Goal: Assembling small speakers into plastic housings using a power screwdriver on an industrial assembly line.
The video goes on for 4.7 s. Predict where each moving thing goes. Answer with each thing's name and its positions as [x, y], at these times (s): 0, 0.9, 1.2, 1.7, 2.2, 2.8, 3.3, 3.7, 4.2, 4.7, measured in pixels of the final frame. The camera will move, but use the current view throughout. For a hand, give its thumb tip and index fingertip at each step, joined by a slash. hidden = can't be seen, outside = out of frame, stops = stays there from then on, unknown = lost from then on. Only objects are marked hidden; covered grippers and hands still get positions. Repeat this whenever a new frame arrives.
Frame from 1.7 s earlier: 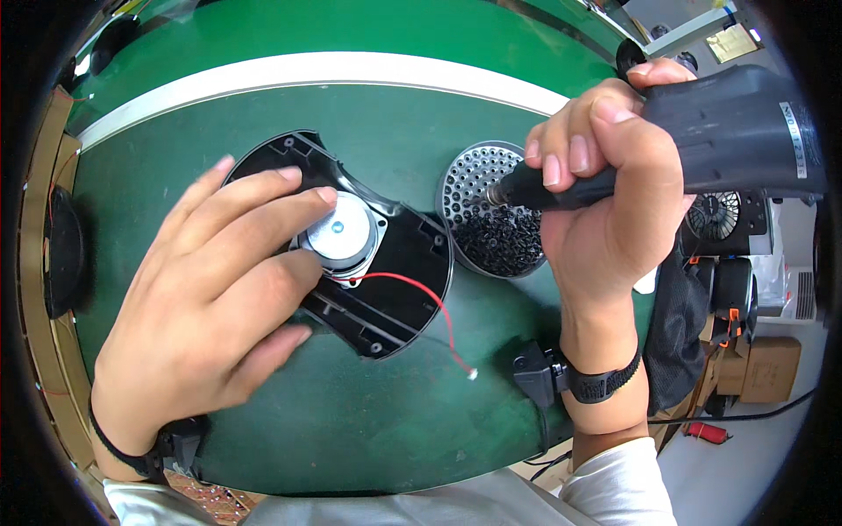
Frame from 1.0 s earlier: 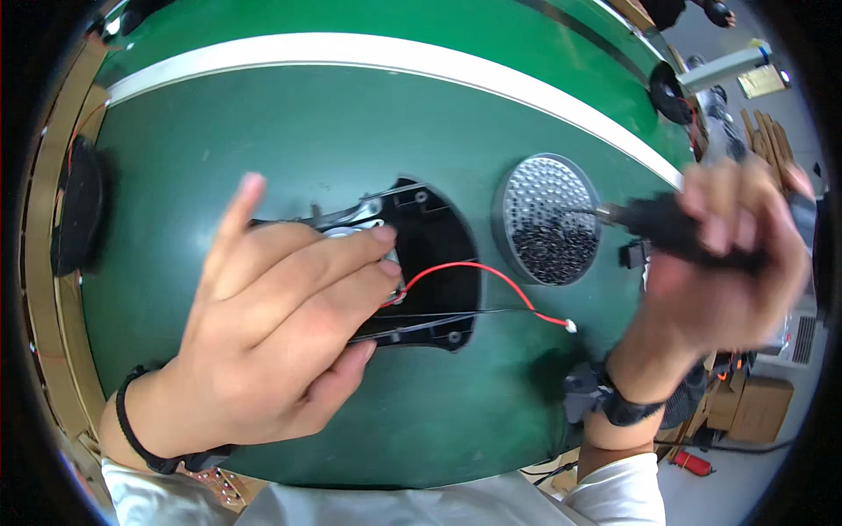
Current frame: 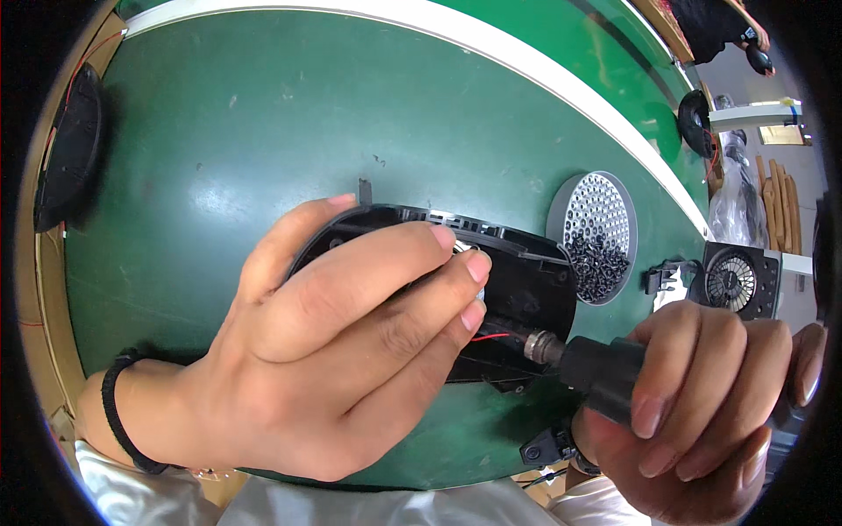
dark gray power screwdriver: [671, 392] [630, 413] [632, 430] [749, 443] [789, 363] [769, 337] [773, 248] [766, 228] [752, 215] [748, 388]
black plastic housing with speaker: [434, 292] [429, 283] [434, 289] [445, 280] outside outside outside hidden hidden hidden
black plastic housing with speaker: [70, 149] [70, 149] [70, 149] [70, 149] [70, 149] [76, 131] [294, 234] [444, 324] [444, 331] [459, 328]
left hand: [388, 351]/[440, 309] [426, 327]/[433, 314] [414, 347]/[443, 314] [405, 349]/[459, 301] outside [100, 153]/[75, 149] [267, 289]/[237, 256] [407, 394]/[476, 336] [411, 404]/[478, 343] [427, 385]/[484, 329]

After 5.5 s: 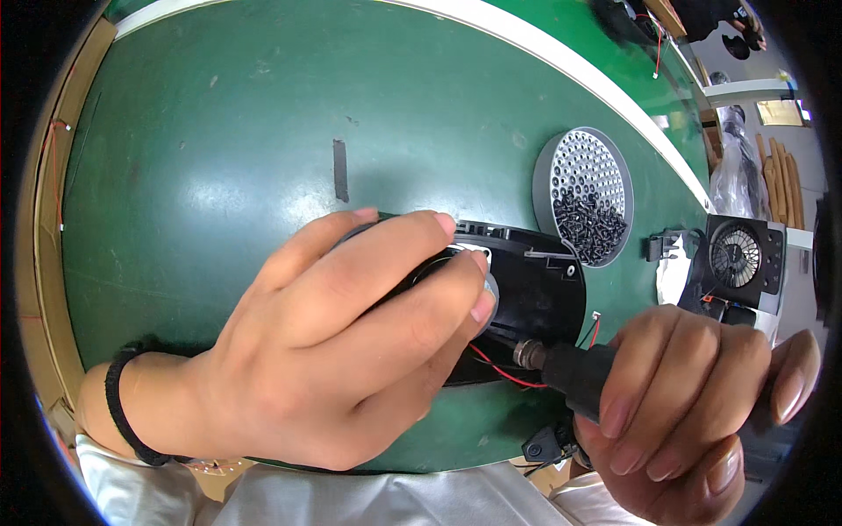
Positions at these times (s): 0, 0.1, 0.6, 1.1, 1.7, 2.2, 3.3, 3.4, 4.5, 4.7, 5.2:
dark gray power screwdriver: [664, 394] [672, 415] [677, 404] [666, 418] [796, 280] [772, 216] [709, 391] [698, 386] [695, 458] [787, 408] [806, 287]
black plastic housing with speaker: [454, 300] [460, 306] [467, 303] [467, 302] [432, 242] [432, 227] [411, 229] [410, 231] [396, 231] [396, 232] outside
left hand: [440, 372]/[466, 302] [430, 366]/[469, 302] [423, 364]/[469, 305] [422, 374]/[465, 307] [387, 391]/[367, 240] [348, 326]/[365, 273] [356, 334]/[430, 247] [356, 334]/[429, 245] [385, 320]/[445, 255] [375, 306]/[429, 227] outside

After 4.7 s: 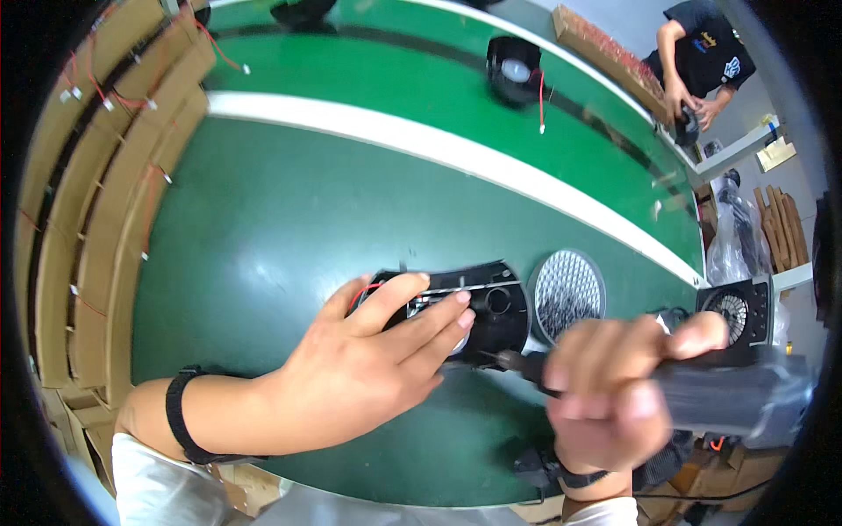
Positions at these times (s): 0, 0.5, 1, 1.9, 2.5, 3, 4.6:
dark gray power screwdriver: [664, 389] [762, 322] [768, 336] [716, 277] [697, 276] [660, 414] hidden
black plastic housing with speaker: [445, 316] [430, 19] [425, 8] [425, 8] [425, 8] hidden hidden
black plastic housing with speaker: [514, 71] [514, 71] [509, 78] [478, 342] [465, 337] [463, 336] [471, 343]
left hand: [419, 366]/[457, 318] [429, 51]/[423, 35] [463, 74]/[513, 70] [436, 377]/[467, 314] [428, 369]/[456, 319] [434, 368]/[463, 320] [467, 408]/[473, 386]
right hand: [661, 399]/[697, 327] [749, 298]/[762, 279] [754, 309]/[767, 297] [673, 256]/[688, 229] [671, 253]/[683, 227] [723, 447]/[762, 398] unknown

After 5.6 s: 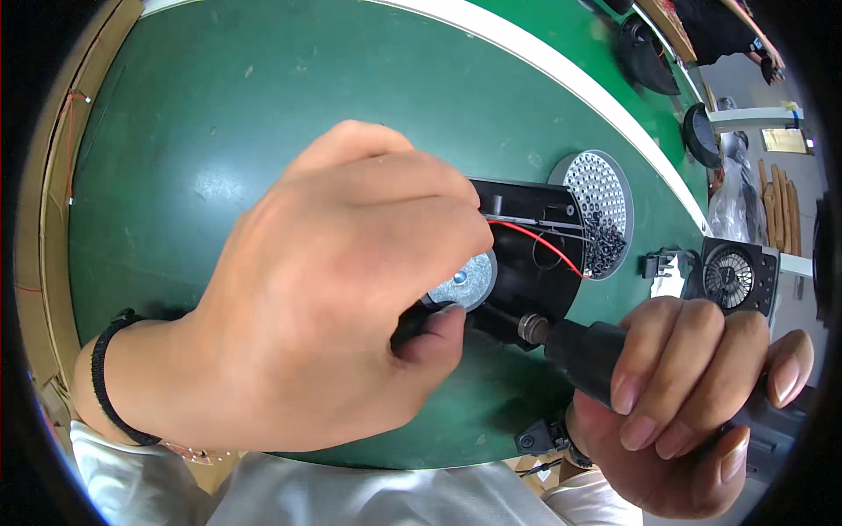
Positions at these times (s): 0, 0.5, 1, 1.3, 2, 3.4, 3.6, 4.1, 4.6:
dark gray power screwdriver: [671, 388] [671, 374] [672, 377] [670, 398] [710, 440] [754, 259] [737, 382] [684, 370] [664, 385]
black plastic housing with speaker: [467, 266] [469, 261] [465, 262] [469, 262] [455, 272] [492, 248] [473, 245] [459, 233] [455, 239]
left hand: [417, 310]/[482, 253] [419, 311]/[477, 247] [416, 317]/[465, 257] [420, 319]/[472, 253] [415, 312]/[468, 233] [381, 307]/[453, 245] [380, 312]/[464, 247] [380, 291]/[470, 234] [396, 306]/[469, 238]
right hand: [730, 459]/[783, 355] [739, 436]/[783, 341] [731, 443]/[774, 342] unknown

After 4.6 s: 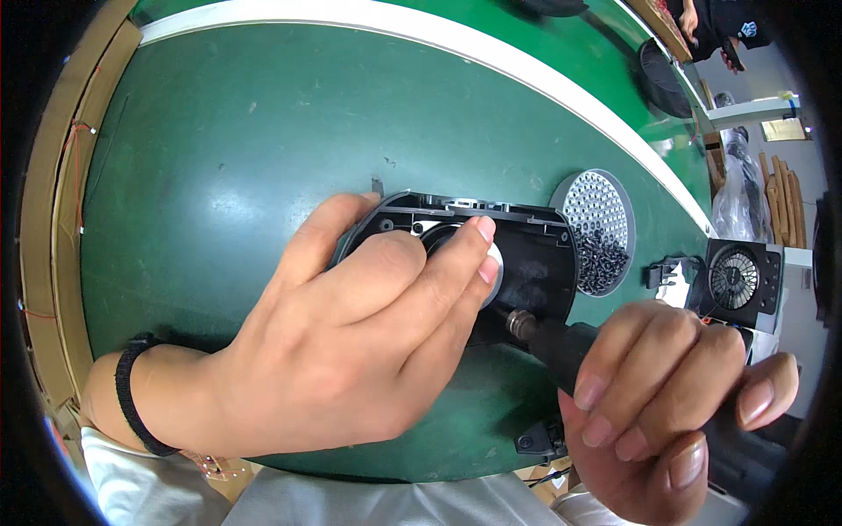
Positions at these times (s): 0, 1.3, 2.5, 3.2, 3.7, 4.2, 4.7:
dark gray power screwdriver: [658, 405] [799, 352] [766, 234] [748, 219] [718, 386] [780, 280] hidden
black plastic housing with speaker: [457, 270] outside outside outside hidden hidden hidden
black plastic housing with speaker: [550, 5] [550, 5] [575, 327] [566, 335] [497, 321] [497, 361] [446, 331]
left hand: [404, 330]/[471, 265] outside [378, 366]/[418, 265] [402, 377]/[458, 293] [384, 380]/[453, 314] [388, 369]/[440, 226] [402, 376]/[466, 240]

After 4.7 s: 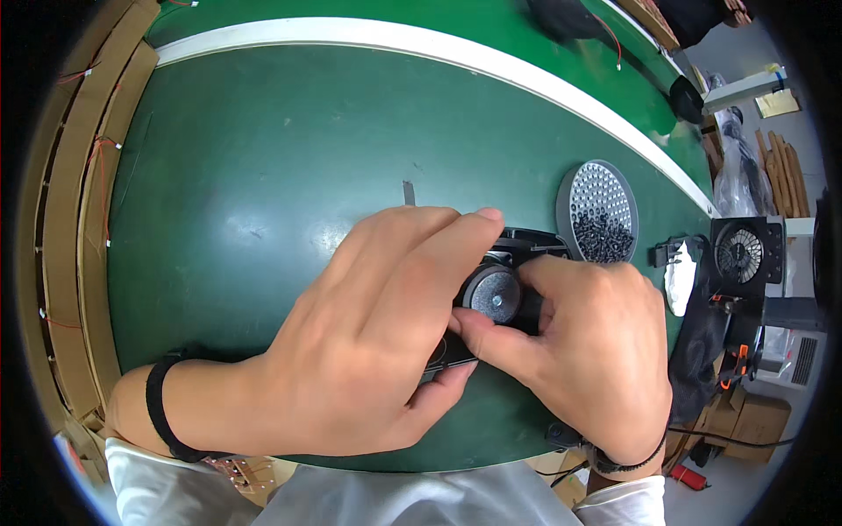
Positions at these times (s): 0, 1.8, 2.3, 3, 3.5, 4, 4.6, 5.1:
dark gray power screwdriver: hidden hidden [795, 212] [633, 329] [622, 325] [643, 341] [641, 328] [782, 276]
black plastic housing with speaker: [484, 296] [469, 287] [428, 296] [463, 291] [468, 292] [474, 293] [467, 288] [417, 276]
left hand: [441, 355]/[494, 221] [439, 370]/[484, 298] [400, 355]/[440, 301] [432, 351]/[457, 290] [425, 343]/[456, 287] [434, 350]/[460, 287] [426, 347]/[450, 292] [423, 401]/[414, 294]

